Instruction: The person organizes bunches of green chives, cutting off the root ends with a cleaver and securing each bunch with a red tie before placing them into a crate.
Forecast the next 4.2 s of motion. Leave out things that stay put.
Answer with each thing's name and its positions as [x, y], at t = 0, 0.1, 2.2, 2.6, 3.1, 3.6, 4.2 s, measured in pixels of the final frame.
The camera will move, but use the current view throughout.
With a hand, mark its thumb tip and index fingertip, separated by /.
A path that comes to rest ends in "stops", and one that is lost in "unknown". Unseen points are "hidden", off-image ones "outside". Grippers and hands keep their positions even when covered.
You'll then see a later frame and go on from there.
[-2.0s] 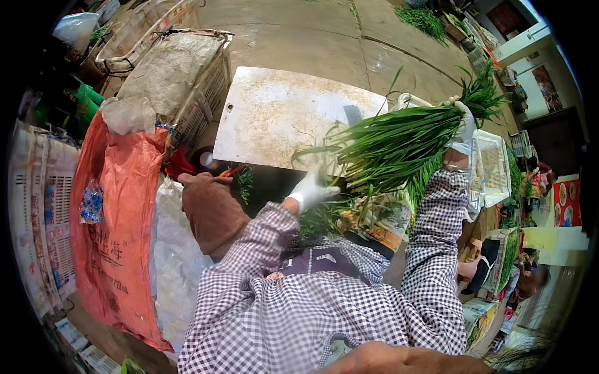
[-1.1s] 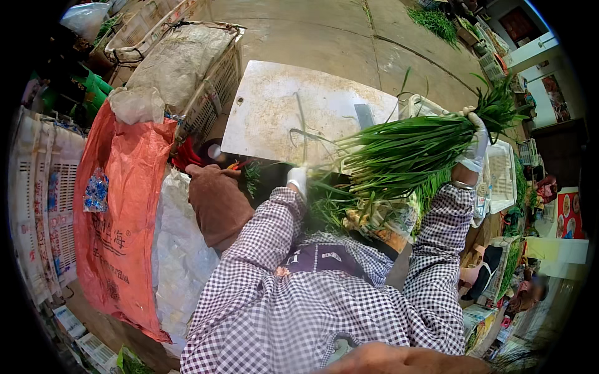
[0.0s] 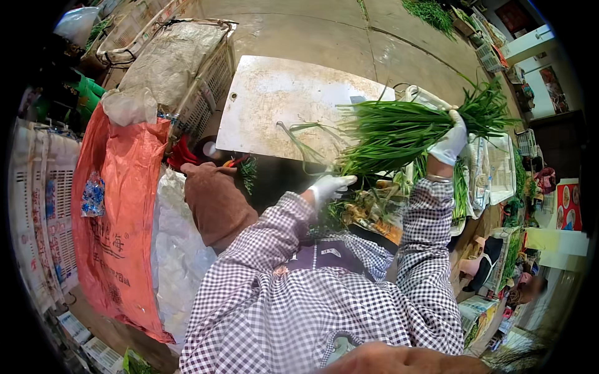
bunch of green chives: [416, 129] [413, 129] [425, 131] [417, 129] [413, 122] [402, 137] [393, 149]
left hand: [350, 176]/[346, 173] [353, 172]/[351, 179] [316, 206]/[311, 192] [359, 176]/[363, 182] [334, 180]/[335, 186] [342, 166]/[355, 161] [315, 158]/[351, 164]
right hand: [453, 112]/[449, 108] [446, 110]/[441, 106] [474, 118]/[474, 115] [461, 111]/[461, 108] [449, 99]/[452, 95] [457, 111]/[454, 106] [442, 124]/[438, 120]

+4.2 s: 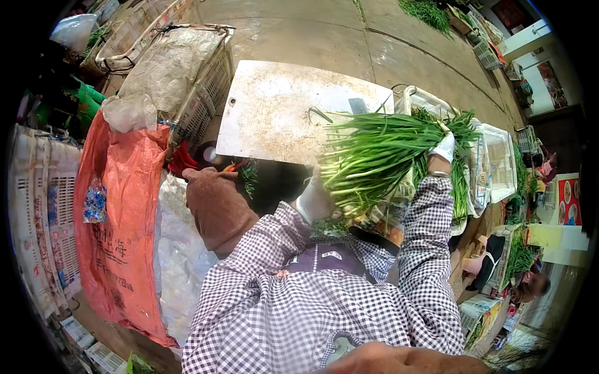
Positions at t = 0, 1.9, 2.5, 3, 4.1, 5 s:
bunch of green chives: [391, 150] [400, 106] [410, 118] [394, 136] [407, 133] [414, 147]
left hand: [314, 161]/[350, 166] [324, 184]/[327, 189] [322, 172]/[329, 173] [325, 157]/[361, 157] [318, 154]/[331, 156] [312, 179]/[313, 178]
right hand: [440, 123]/[436, 119] [448, 87]/[450, 85] [453, 89]/[455, 85] [444, 113]/[440, 108] [460, 108]/[456, 103] [472, 118]/[468, 113]

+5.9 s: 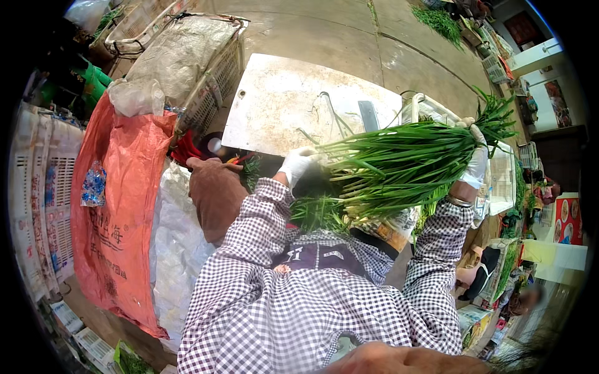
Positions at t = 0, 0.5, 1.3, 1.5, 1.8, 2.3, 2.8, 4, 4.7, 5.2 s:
bunch of green chives: [419, 161] [412, 157] [417, 163] [408, 149] [410, 147] [418, 134] [418, 138] [419, 113] [418, 111] [352, 78]
left hand: [318, 158]/[319, 155] [346, 167]/[350, 156] [335, 185]/[335, 148] [340, 178]/[349, 162] [330, 163]/[361, 167] [322, 186]/[323, 187] [354, 172]/[351, 160] [327, 190]/[326, 187] [363, 170]/[336, 131] [366, 84]/[366, 80]
right hand: [474, 128]/[471, 122] [462, 126]/[460, 119] [471, 129]/[469, 123] [463, 115]/[460, 110] [460, 123]/[455, 118] [471, 118]/[468, 114] [467, 115]/[466, 110] [461, 90]/[461, 87] [426, 81]/[432, 76] [342, 71]/[351, 53]

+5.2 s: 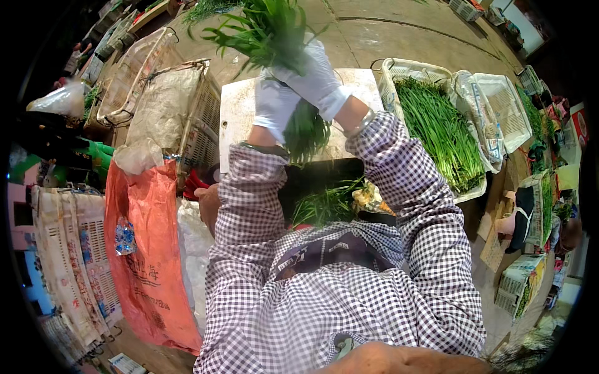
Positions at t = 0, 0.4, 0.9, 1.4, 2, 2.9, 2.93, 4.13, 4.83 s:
bunch of green chives: [285, 75] [292, 86] [247, 101] [236, 122] [218, 142] [216, 181] [215, 182] [214, 199] [211, 206]
left hand: [301, 74]/[300, 70] [289, 78]/[287, 71] [232, 81]/[228, 74] [206, 104]/[209, 98] [168, 146]/[171, 137] [157, 190]/[159, 183] [157, 192]/[159, 185] [158, 212]/[160, 202] [154, 215]/[157, 207]
right hand: [273, 73]/[276, 54] [267, 83]/[273, 56] [328, 106]/[327, 96] [297, 148]/[298, 140] [335, 205]/[337, 204] [284, 170]/[284, 165] [283, 170]/[283, 164] [287, 185]/[291, 183] [299, 181]/[300, 179]

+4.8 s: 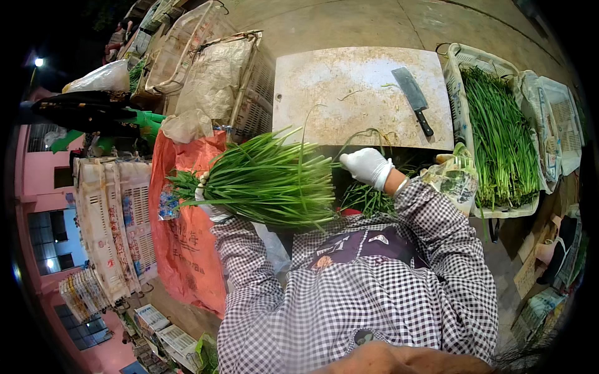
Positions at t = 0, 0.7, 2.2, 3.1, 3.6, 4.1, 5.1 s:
left hand: [197, 187]/[201, 179] [194, 189]/[199, 180] [211, 190]/[215, 178] stops
right hand: [349, 166]/[351, 163] [302, 166]/[303, 162] [362, 190]/[367, 185] [324, 210]/[326, 198] [325, 201]/[324, 194] [322, 202]/[322, 199] [318, 201]/[322, 199]

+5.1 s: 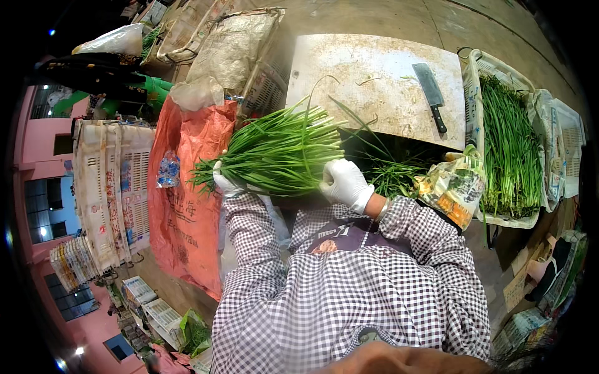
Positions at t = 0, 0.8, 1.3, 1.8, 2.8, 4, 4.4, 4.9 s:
left hand: [219, 162]/[224, 149] [221, 164]/[227, 153] [230, 161]/[236, 152] [227, 161]/[234, 152] [218, 162]/[222, 151] [226, 161]/[236, 151] stops
right hand: [326, 182]/[331, 180] [352, 178]/[356, 174] [332, 200]/[332, 197] [335, 165]/[333, 159] [333, 167]/[329, 163] [338, 176]/[339, 172] [334, 160]/[329, 156] [317, 171]/[312, 161]

